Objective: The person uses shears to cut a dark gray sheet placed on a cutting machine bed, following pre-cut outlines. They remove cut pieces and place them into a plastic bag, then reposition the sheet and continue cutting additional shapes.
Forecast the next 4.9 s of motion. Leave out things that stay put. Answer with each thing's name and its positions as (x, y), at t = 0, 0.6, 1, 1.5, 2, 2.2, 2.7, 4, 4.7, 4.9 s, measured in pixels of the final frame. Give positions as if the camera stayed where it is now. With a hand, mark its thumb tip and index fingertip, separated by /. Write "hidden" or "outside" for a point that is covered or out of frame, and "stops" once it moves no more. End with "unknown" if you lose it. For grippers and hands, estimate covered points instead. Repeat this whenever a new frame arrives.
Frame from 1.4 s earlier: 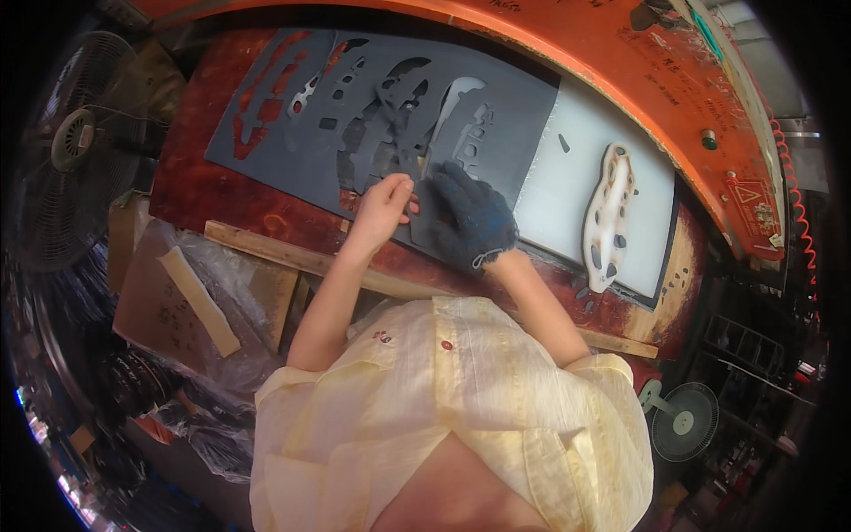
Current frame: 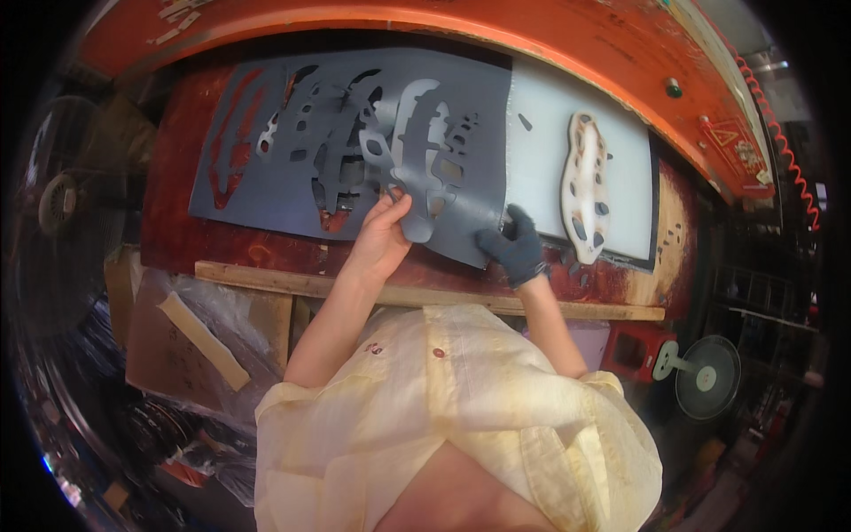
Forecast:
dark gray sheet with cutouts: (352, 149) (352, 138) (357, 129) (347, 141) (339, 152) stops
gray perforated cut piece: (415, 180) (407, 161) (421, 159) (373, 155) (413, 178) (410, 189) (418, 209) (405, 192) (415, 170) (424, 160)
left hand: (408, 194)/(415, 181) (416, 186)/(419, 201) (423, 188)/(427, 197) (396, 179)/(395, 191) (429, 220)/(427, 210) (421, 223)/(414, 219) (408, 236)/(408, 230) (400, 202)/(411, 190) (418, 168)/(427, 162) (426, 163)/(433, 156)
right hand: (470, 236)/(490, 215) (471, 211)/(471, 183) (476, 221)/(484, 213) (494, 220)/(504, 224) (449, 193)/(456, 180) (428, 214)/(433, 189) (507, 126)/(504, 131) (446, 215)/(437, 189) (451, 184)/(433, 176) (459, 180)/(438, 163)

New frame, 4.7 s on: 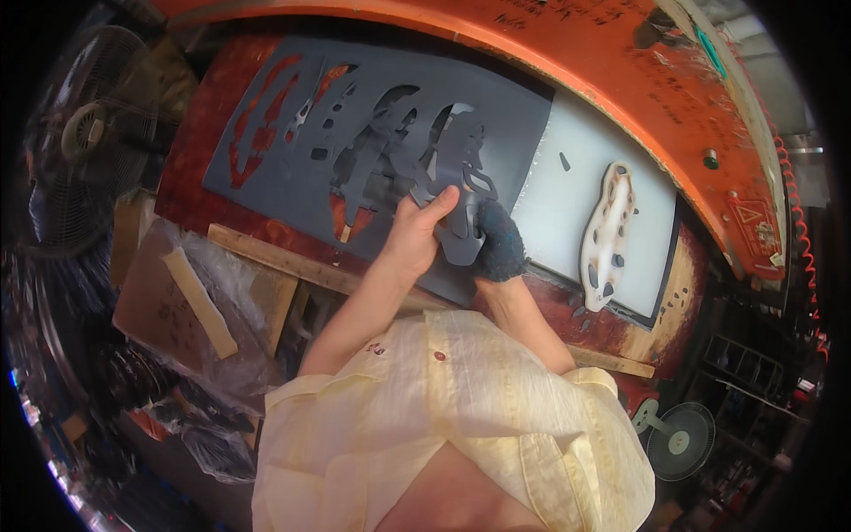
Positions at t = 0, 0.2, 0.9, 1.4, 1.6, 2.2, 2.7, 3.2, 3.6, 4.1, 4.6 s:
gray perforated cut piece: (449, 189) (460, 180) (469, 190) (493, 185) (469, 188) (437, 218) (462, 199) (455, 191) (461, 182) (446, 195) (425, 208)
left hand: (454, 188)/(463, 183) (463, 185)/(470, 179) (469, 194)/(468, 186) (495, 185)/(493, 170) (486, 192)/(481, 174) (472, 209)/(473, 206) (475, 223)/(479, 216) (467, 219)/(471, 218) (476, 207)/(487, 203) (437, 207)/(454, 201) (429, 224)/(429, 236)
right hand: (481, 210)/(465, 198) (490, 207)/(472, 186) (502, 194)/(493, 186) (515, 189)/(513, 175) (500, 196)/(484, 188) (457, 247)/(462, 241) (482, 229)/(477, 215) (473, 226)/(483, 213) (482, 207)/(478, 212) (461, 249)/(462, 248) (434, 269)/(430, 259)

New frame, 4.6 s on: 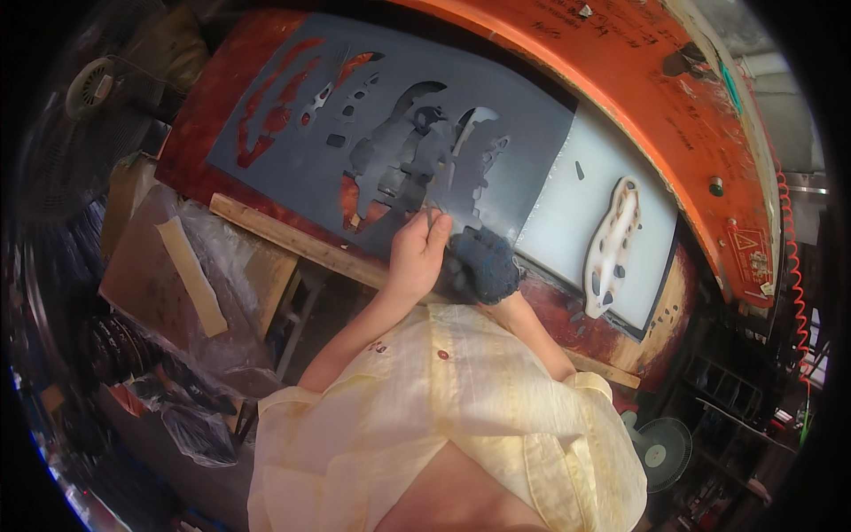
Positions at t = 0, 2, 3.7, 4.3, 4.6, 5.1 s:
gray perforated cut piece: (445, 199) (482, 200) (468, 211) stops
teal-handled shears: (730, 90) (556, 314) (501, 302) (499, 297) (497, 299) (491, 287)
left hand: (450, 216)/(446, 228) (492, 232)/(497, 238) (477, 242)/(475, 250) (475, 239)/(475, 250) (473, 238)/(471, 250) (470, 242)/(465, 254)
right hand: (447, 262)/(444, 251) (568, 327)/(544, 301) (487, 321)/(489, 307) (483, 325)/(489, 309) (477, 323)/(484, 307) (510, 300)/(489, 298)

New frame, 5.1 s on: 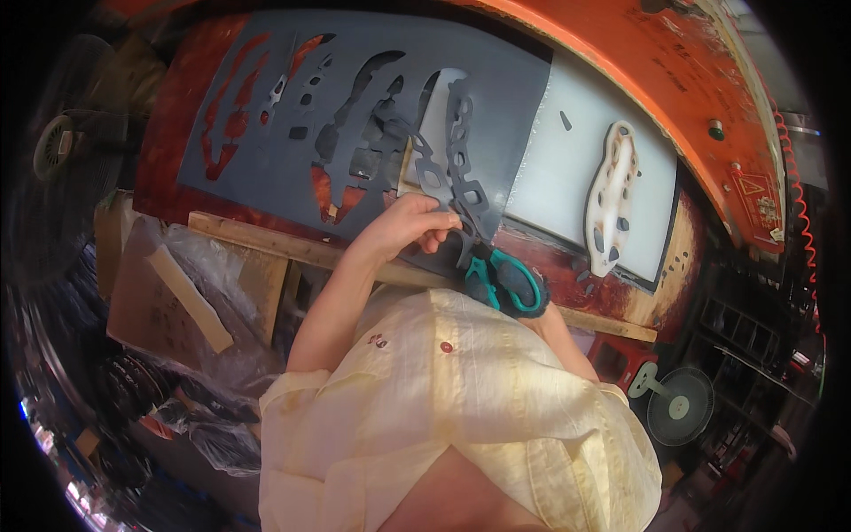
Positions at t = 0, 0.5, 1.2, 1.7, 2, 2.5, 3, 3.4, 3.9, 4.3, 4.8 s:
dark gray sheet with cutouts: (362, 130) (362, 130) (362, 130) (362, 130) (362, 130) (362, 130) (346, 92) (349, 100) (369, 99) stops
gray perforated cut piece: (447, 180) (448, 179) (441, 188) (187, 309) (212, 406) (194, 418) (213, 395) (213, 395) hidden hidden hidden
teal-handled shears: (487, 261) (494, 251) (719, 15) (719, 15) (719, 15) (719, 15) (719, 15) (719, 15) (719, 15) hidden hidden
white oblong cutting die: (612, 197) (612, 197) (612, 197) (612, 197) (612, 197) (612, 197) (612, 197) (612, 197) (612, 197) (612, 197) (616, 174)
left hand: (457, 217)/(454, 230) (448, 210)/(444, 222) (434, 221)/(431, 212) (191, 351)/(194, 338) (199, 435)/(206, 433) (184, 437)/(193, 438) (239, 397)/(242, 398) (230, 372)/(225, 370) (393, 257)/(386, 230) (394, 239)/(385, 209) (393, 229)/(393, 206)
right hand: (508, 273)/(486, 273) (500, 245)/(484, 254) unknown

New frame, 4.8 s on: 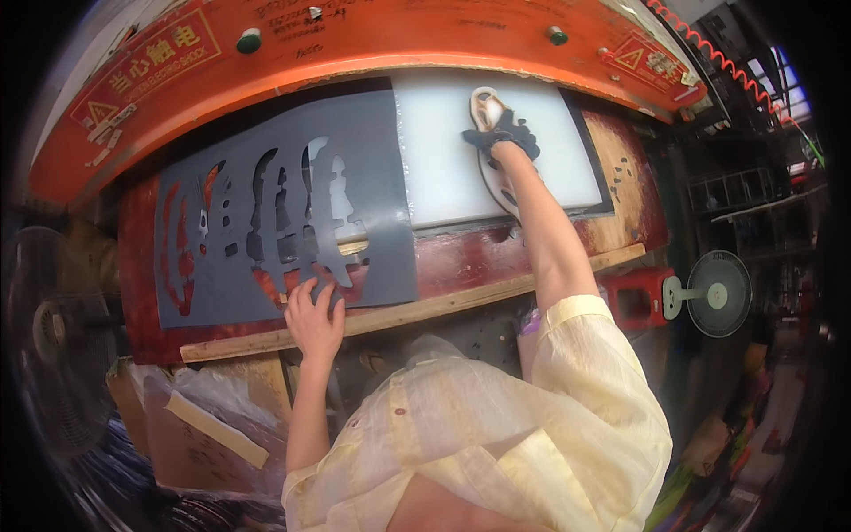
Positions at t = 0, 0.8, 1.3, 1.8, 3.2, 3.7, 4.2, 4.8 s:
dark gray sheet with cutouts: (282, 213) (282, 213) (282, 213) (282, 213) (282, 213) (282, 213) (282, 213) (313, 209)
white oblong cutting die: (499, 149) (620, 196) (592, 207) (553, 192) (609, 230) (617, 274) (599, 180) (560, 162)
left hand: (339, 304)/(329, 287) (330, 307)/(322, 292) (327, 307)/(318, 295) (333, 307)/(321, 293) (506, 177)/(503, 159) (595, 202)/(596, 180) (331, 217)/(331, 208) (194, 270)/(191, 276)
right hand: (473, 137)/(508, 127) (649, 208)/(652, 196) (602, 202)/(599, 188) (551, 185)/(543, 169) (631, 225)/(625, 216) (626, 263)/(620, 259) (595, 161)/(597, 153) (462, 215)/(474, 218)

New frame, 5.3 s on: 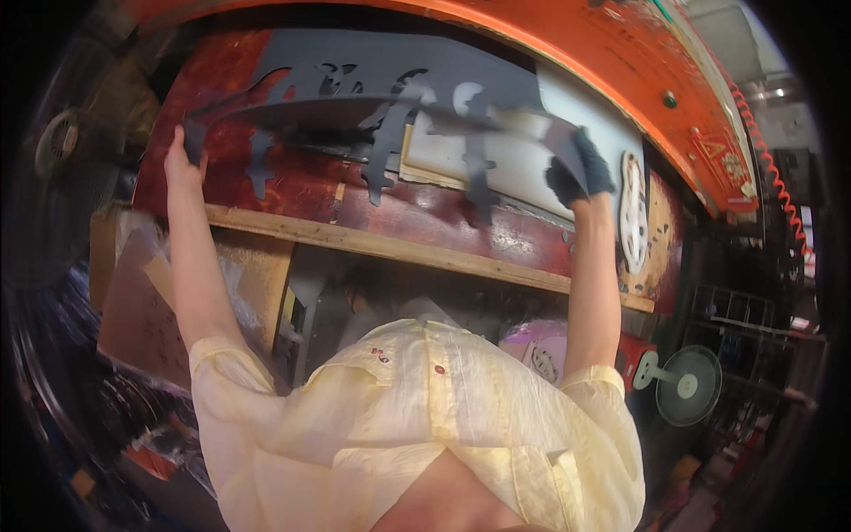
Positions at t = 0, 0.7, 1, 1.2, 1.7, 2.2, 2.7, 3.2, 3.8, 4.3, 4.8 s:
dark gray sheet with cutouts: (386, 104) (396, 134) (396, 134) (386, 135) (354, 128) (352, 133) (343, 132) (338, 133) (351, 113) (343, 119) (353, 104)
white oblong cutting die: (633, 213) (635, 201) (631, 213) (649, 240) (656, 263) stops
left hand: (178, 127)/(187, 124) (473, 207)/(476, 195) (526, 253)/(532, 243) (485, 232)/(480, 220) (401, 172)/(389, 182) (403, 139)/(385, 145) (392, 149)/(373, 154) (390, 151)/(372, 158) (409, 138)/(384, 155) (408, 132)/(376, 149) (418, 116)/(389, 138)
right hand: (573, 135)/(553, 136) (614, 210)/(643, 207) (618, 211)/(638, 196) (636, 236)/(655, 224) (633, 227)/(638, 231) (632, 225)/(635, 230) (630, 229)/(628, 239) (631, 227)/(633, 234) (632, 225)/(631, 232) (631, 230)/(633, 232) (628, 231)/(630, 233)

